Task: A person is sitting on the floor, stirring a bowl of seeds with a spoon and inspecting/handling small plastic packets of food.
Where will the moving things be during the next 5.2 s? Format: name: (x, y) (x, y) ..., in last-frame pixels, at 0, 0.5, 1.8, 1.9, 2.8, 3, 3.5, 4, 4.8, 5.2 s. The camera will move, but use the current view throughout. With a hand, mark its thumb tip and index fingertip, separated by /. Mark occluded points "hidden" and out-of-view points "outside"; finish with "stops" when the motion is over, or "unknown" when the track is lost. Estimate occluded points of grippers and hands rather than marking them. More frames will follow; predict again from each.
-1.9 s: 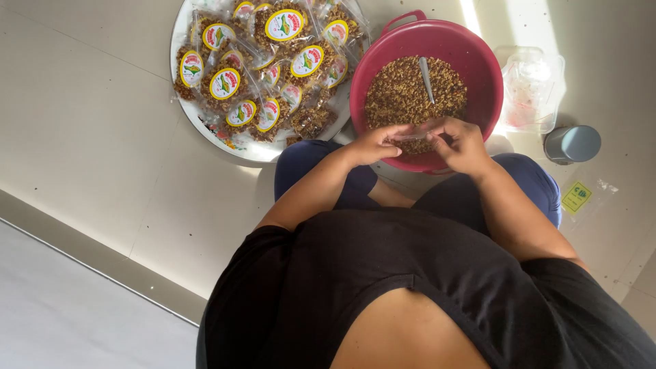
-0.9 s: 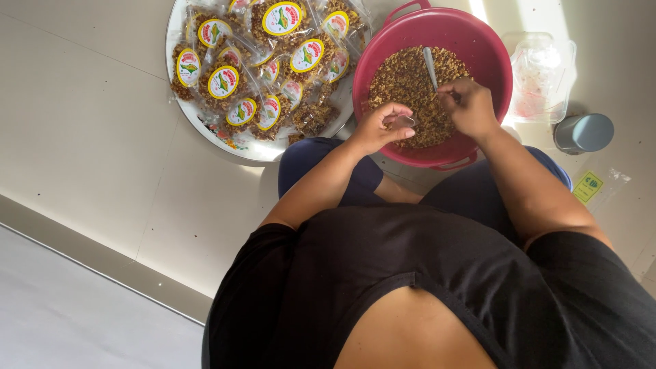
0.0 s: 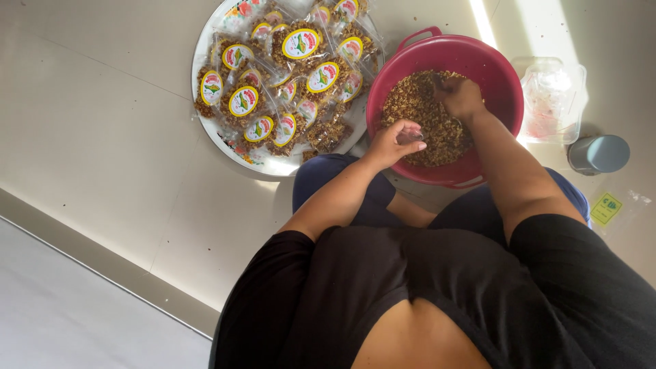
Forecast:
metal spoon: (441, 86) (440, 98) (528, 128) (526, 126) (505, 128) (492, 137) (502, 136) (463, 146) (467, 147) (470, 127)
small clear plastic bag: (410, 137) (411, 141) (410, 143) (410, 140) (413, 140) (413, 140) (413, 140) (427, 146) (430, 149) (411, 136)
left hand: (426, 147)/(420, 128) (422, 149)/(419, 135) (420, 153)/(416, 133) (421, 149)/(418, 129) (427, 152)/(421, 129) (427, 152)/(420, 129) (429, 151)/(422, 123) (439, 160)/(434, 127) (436, 159)/(436, 138) (426, 141)/(419, 116)
right hand: (432, 95)/(438, 88) (457, 91)/(454, 87) (551, 113)/(546, 112) (547, 112)/(542, 112) (520, 110)/(510, 116) (499, 123)/(493, 128) (503, 126)/(491, 126) (441, 148)/(445, 147) (444, 140)/(450, 146) (471, 117)/(474, 115)

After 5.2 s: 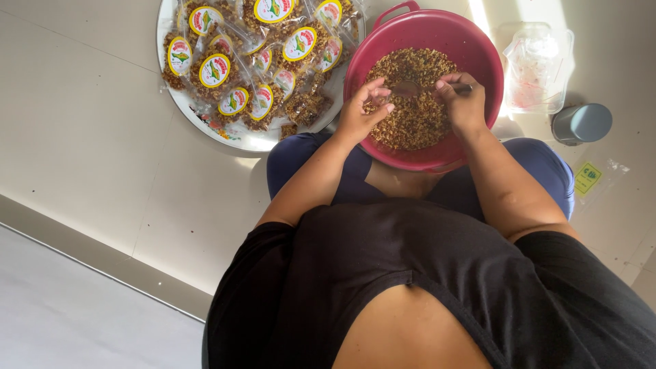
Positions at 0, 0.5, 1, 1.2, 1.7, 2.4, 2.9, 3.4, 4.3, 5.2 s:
metal spoon: (433, 89) (430, 101) (471, 80) (470, 80) (462, 84) (455, 90) (428, 97) (423, 104) (461, 85) (461, 84)
left hand: (393, 109)/(384, 82) (396, 115)/(393, 88) (391, 119)/(390, 90) (392, 121)/(389, 92) (394, 122)/(391, 93) (398, 124)/(394, 90) (396, 122)/(395, 94) (394, 116)/(390, 87) (391, 121)/(386, 88) (391, 122)/(387, 89)
right hand: (438, 81)/(442, 80) (433, 85)/(430, 95) (501, 58)/(499, 62) (500, 60)/(498, 62) (483, 65)/(485, 69) (493, 84)/(477, 80) (435, 80)/(427, 87) (439, 84)/(431, 92) (494, 71)/(484, 72) (495, 71)/(486, 73)

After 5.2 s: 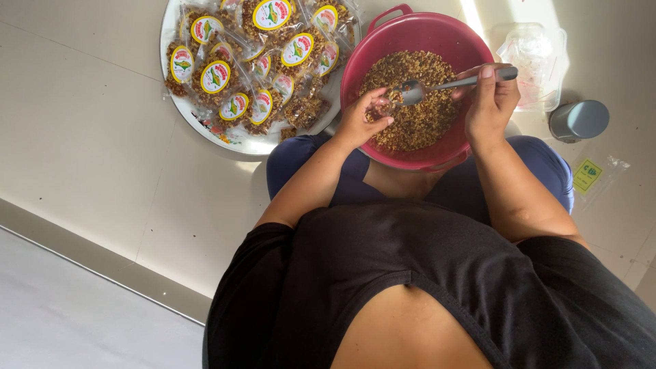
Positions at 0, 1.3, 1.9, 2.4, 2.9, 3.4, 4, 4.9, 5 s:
metal spoon: (457, 83) (484, 74) stops
small clear plastic bag: (379, 110) (382, 113) (394, 116) (396, 113) (400, 114) (399, 118) (406, 125) (414, 123) (413, 124)
left hand: (389, 122)/(385, 90) (395, 124)/(386, 86) (398, 130)/(390, 118) (399, 125)/(402, 110) (413, 123)/(415, 107) (407, 132)/(411, 107) (405, 137)/(417, 118) (418, 135)/(418, 112) (417, 134)/(418, 114)
right hand: (490, 70)/(482, 72) (432, 89)/(434, 82) (403, 116)/(404, 116) (479, 101)/(481, 81) unknown

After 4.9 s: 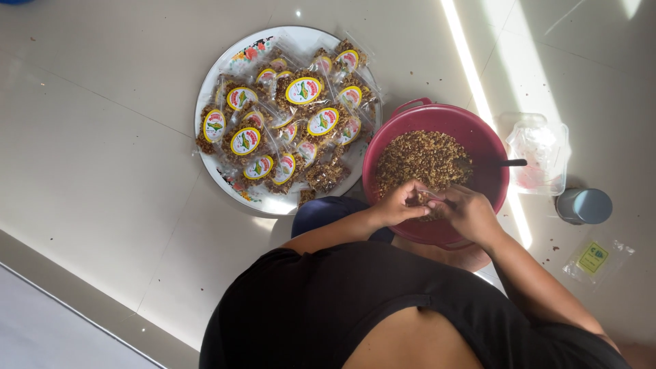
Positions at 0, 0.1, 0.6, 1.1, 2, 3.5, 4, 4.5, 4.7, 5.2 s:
small clear plastic bag: (425, 200) (425, 200) (432, 198) (432, 200) (431, 201) (432, 212) stops
left hand: (429, 211)/(429, 190) (428, 210)/(429, 192) (426, 194)/(429, 188) (428, 195)/(428, 190) (429, 192)/(430, 189) (428, 211)/(426, 208) (429, 210)/(428, 206) (428, 209)/(427, 207) (427, 211)/(427, 208) (431, 203)/(431, 199)
right hand: (433, 206)/(437, 199) (433, 203)/(435, 202) (439, 194)/(440, 191) (440, 198)/(440, 195) (436, 196)/(440, 197) (439, 218)/(439, 215) (437, 212)/(436, 211) (440, 208)/(438, 211) (441, 210)/(439, 210) (439, 207)/(437, 205)

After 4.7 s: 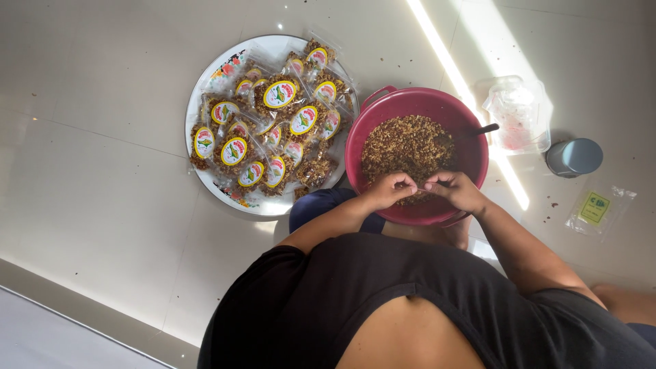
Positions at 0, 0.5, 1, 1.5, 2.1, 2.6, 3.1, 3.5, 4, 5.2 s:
small clear plastic bag: (418, 194) (416, 189) (415, 178) (417, 171) (416, 173) (413, 170) (416, 169) (418, 170) (419, 170) (426, 167)
left hand: (415, 192)/(415, 189) (416, 185)/(417, 180) (418, 186)/(416, 169) (418, 187)/(414, 175) (416, 177)/(412, 178) (416, 177)/(411, 176) (415, 172)/(413, 174) (417, 173)/(418, 173) stops
right hand: (426, 190)/(425, 190) (424, 187)/(423, 185) (413, 185)/(418, 172) (407, 176)/(415, 177) (413, 186)/(420, 186) (414, 178)/(420, 189) (415, 171)/(417, 177) (420, 170)/(419, 172) (418, 171)/(422, 171) (418, 174)/(423, 176)

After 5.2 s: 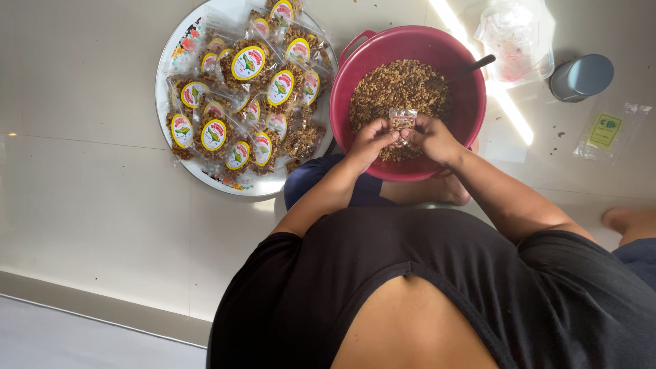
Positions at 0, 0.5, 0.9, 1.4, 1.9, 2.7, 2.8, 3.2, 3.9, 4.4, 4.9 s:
small clear plastic bag: (402, 125) (401, 120) (397, 121) (321, 139) stops
small clear plastic bag: hidden hidden hidden (504, 29) (600, 1) (423, 109) (421, 108) (417, 111) (423, 116) (417, 113) (417, 111)
left hand: (402, 132)/(397, 131) (398, 131)/(396, 127) (391, 133)/(384, 108) (315, 153)/(313, 136) (346, 136)/(346, 112) (433, 126)/(423, 90) (434, 127)/(423, 90) (431, 125)/(421, 92) (415, 129)/(427, 100) (426, 126)/(422, 87) (426, 122)/(425, 92)
right hand: (401, 131)/(406, 132) (403, 134)/(410, 135) (535, 25)/(537, 15) (484, 52)/(491, 26) outside (435, 118)/(440, 96) (432, 120)/(437, 100) (438, 124)/(432, 107) (416, 127)/(421, 122) (424, 118)/(429, 116) (422, 111)/(423, 108)

